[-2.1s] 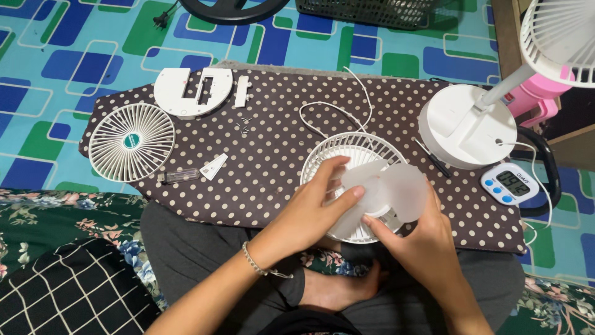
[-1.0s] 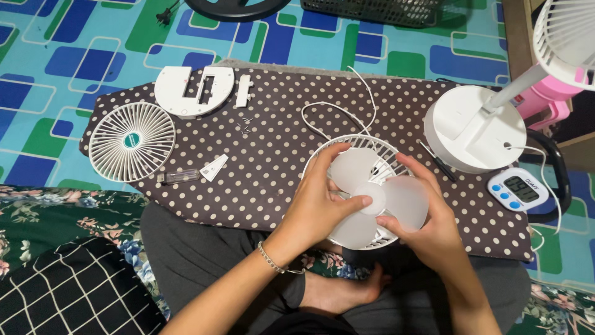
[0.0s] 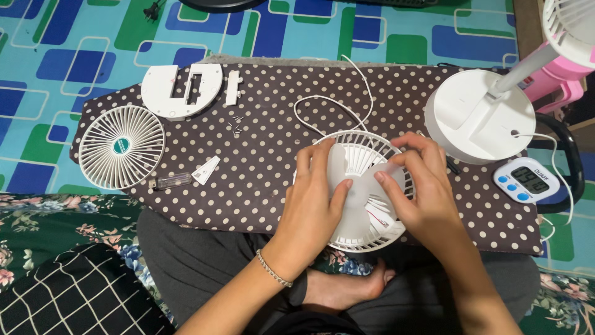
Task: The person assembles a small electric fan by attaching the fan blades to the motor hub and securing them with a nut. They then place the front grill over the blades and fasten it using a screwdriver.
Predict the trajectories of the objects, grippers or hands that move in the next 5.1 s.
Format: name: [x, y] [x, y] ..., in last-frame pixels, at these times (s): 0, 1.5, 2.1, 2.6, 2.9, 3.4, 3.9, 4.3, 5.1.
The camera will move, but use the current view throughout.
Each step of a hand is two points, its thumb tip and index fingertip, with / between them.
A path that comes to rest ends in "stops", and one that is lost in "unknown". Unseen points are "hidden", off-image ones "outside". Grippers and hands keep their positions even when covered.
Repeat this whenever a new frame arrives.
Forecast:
translucent three-blade fan propeller: [356, 193] [342, 205] [352, 202] [353, 200] [352, 200] [354, 199] [354, 198] stops
white rear fan housing with cord: [354, 191] [345, 204] [349, 203] [348, 200] [348, 200] [350, 197] stops
left hand: [347, 183]/[330, 139] [308, 168]/[328, 137] [335, 228]/[351, 171] [333, 208]/[356, 160] [335, 201]/[358, 163] [338, 196]/[363, 163] [340, 193]/[360, 163] [340, 193]/[355, 163] [338, 186]/[356, 157]
right hand: [381, 177]/[391, 167] [381, 232]/[393, 211] [381, 235]/[387, 211] [374, 237]/[383, 230] [372, 240]/[382, 235] [371, 239]/[381, 235] [370, 235]/[381, 229] [373, 229]/[383, 227] [377, 228]/[384, 214]

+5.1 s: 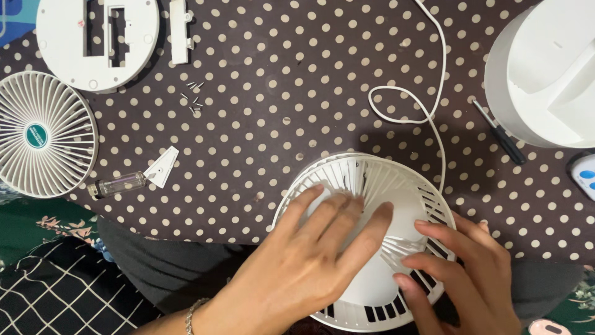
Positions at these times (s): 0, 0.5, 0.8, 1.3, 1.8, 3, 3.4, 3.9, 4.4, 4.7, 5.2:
translucent three-blade fan propeller: [370, 242] [371, 242] [371, 242] [371, 244] [371, 241] [371, 240] [371, 242] [406, 276] [404, 265] [403, 272] [385, 268]
white rear fan housing with cord: [364, 242] [365, 243] [365, 243] [369, 245] [368, 244] [367, 242] [365, 248] [399, 290] [397, 275] [395, 281] [378, 281]
left hand: [348, 248]/[381, 206] [349, 258]/[375, 211] [348, 251]/[376, 207] [347, 249]/[376, 210] [348, 252]/[368, 207] [348, 248]/[382, 199] [353, 252]/[379, 205] [408, 287]/[418, 267] [413, 277]/[409, 269] [408, 281]/[407, 277] [381, 282]/[385, 268]
right hand: [400, 275]/[414, 263] [413, 264]/[416, 252] [410, 265]/[415, 254] [406, 266]/[409, 250] [409, 271]/[400, 247] [407, 269]/[394, 246] [415, 262]/[407, 236] [261, 168]/[244, 150] [229, 139]/[222, 126] [228, 144]/[220, 133] [260, 169]/[254, 155]

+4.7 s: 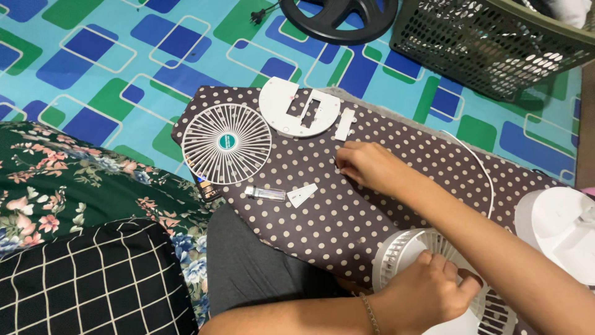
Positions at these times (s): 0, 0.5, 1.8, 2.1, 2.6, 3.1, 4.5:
translucent three-blade fan propeller: [444, 296] [436, 288] [449, 267] [451, 267] [450, 266] [442, 266] [448, 263]
white rear fan housing with cord: [446, 291] [436, 287] [446, 267] [448, 266] [447, 267] [438, 267] [443, 263]
small black-handled screwdriver: [492, 243] [492, 243] [492, 243] [492, 243] [492, 243] [490, 239] [446, 283]
small metal screw: hidden hidden [453, 265] [457, 266] [464, 268] [472, 270] [460, 263]
left hand: [455, 291]/[456, 286] [438, 289]/[442, 277] [432, 270]/[452, 247] [433, 269]/[455, 246] [430, 267]/[454, 246] [418, 266]/[451, 242] [416, 289]/[459, 243]
right hand: [344, 173]/[343, 164] [391, 183]/[392, 173] [465, 292]/[459, 270] [467, 291]/[460, 270] [481, 290]/[473, 269] [514, 258]/[530, 247] [502, 303]/[512, 270]

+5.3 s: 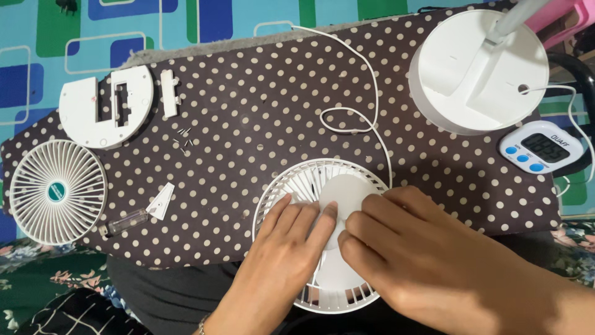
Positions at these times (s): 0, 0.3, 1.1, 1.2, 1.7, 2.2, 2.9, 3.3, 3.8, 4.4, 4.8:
left hand: [308, 245]/[332, 202] [309, 249]/[331, 205] [309, 257]/[331, 203] [309, 259]/[333, 202] [310, 248]/[333, 205] [309, 247]/[334, 205] [304, 251]/[333, 203] [307, 249]/[332, 205] stops
right hand: [387, 282]/[361, 246] [366, 263]/[366, 237] [390, 264]/[359, 228] [390, 263]/[362, 234] [350, 266]/[364, 226] [379, 263]/[363, 248] [357, 270]/[364, 236] [366, 266]/[348, 240] [392, 267]/[376, 239] [386, 277]/[367, 248] [340, 261]/[355, 247]

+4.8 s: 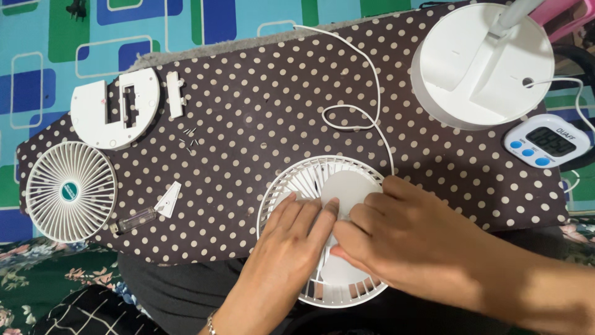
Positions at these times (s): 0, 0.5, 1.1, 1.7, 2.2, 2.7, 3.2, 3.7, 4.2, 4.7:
translucent three-blade fan propeller: [335, 228] [333, 229] [334, 231] [338, 235] [334, 243] [335, 236] [341, 232] [340, 232] [336, 238] [337, 241]
left hand: [312, 244]/[334, 200] [309, 243]/[331, 198] [309, 243]/[333, 200] [317, 247]/[336, 205] [338, 267]/[331, 222] [350, 245]/[344, 226] [350, 245]/[351, 232] [341, 238]/[352, 215] [353, 245]/[349, 227] [353, 246]/[354, 228]
right hand: [343, 255]/[358, 241] [387, 257]/[359, 231] [390, 262]/[369, 229] [375, 259]/[368, 237] [375, 273]/[376, 256] [388, 255]/[362, 230] [387, 279]/[354, 255] [400, 267]/[382, 241] [389, 260]/[376, 243] [394, 275]/[377, 241]

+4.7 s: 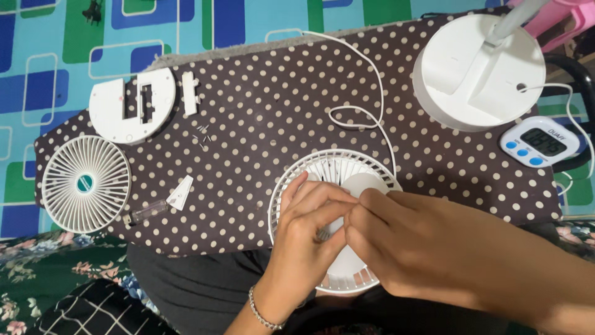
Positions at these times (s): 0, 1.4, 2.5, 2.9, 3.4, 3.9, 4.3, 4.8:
translucent three-blade fan propeller: [341, 223] [338, 227] [330, 219] [329, 215] [326, 215] [329, 211] [331, 213] [333, 212]
white rear fan housing with cord: [337, 221] [333, 224] [328, 219] [331, 215] [326, 216] [327, 212] stops
left hand: [357, 228]/[358, 211] [349, 229]/[352, 215] [337, 232]/[336, 198] [335, 237]/[342, 200] [334, 230]/[336, 204] [330, 231]/[338, 201] [325, 234]/[339, 203] [322, 232]/[339, 203]
right hand: [394, 253]/[379, 222] [398, 240]/[407, 223] [406, 226]/[403, 208] [410, 233]/[394, 214] [411, 227]/[391, 202] [406, 230]/[391, 214] [398, 221]/[389, 202] [389, 229]/[391, 217]

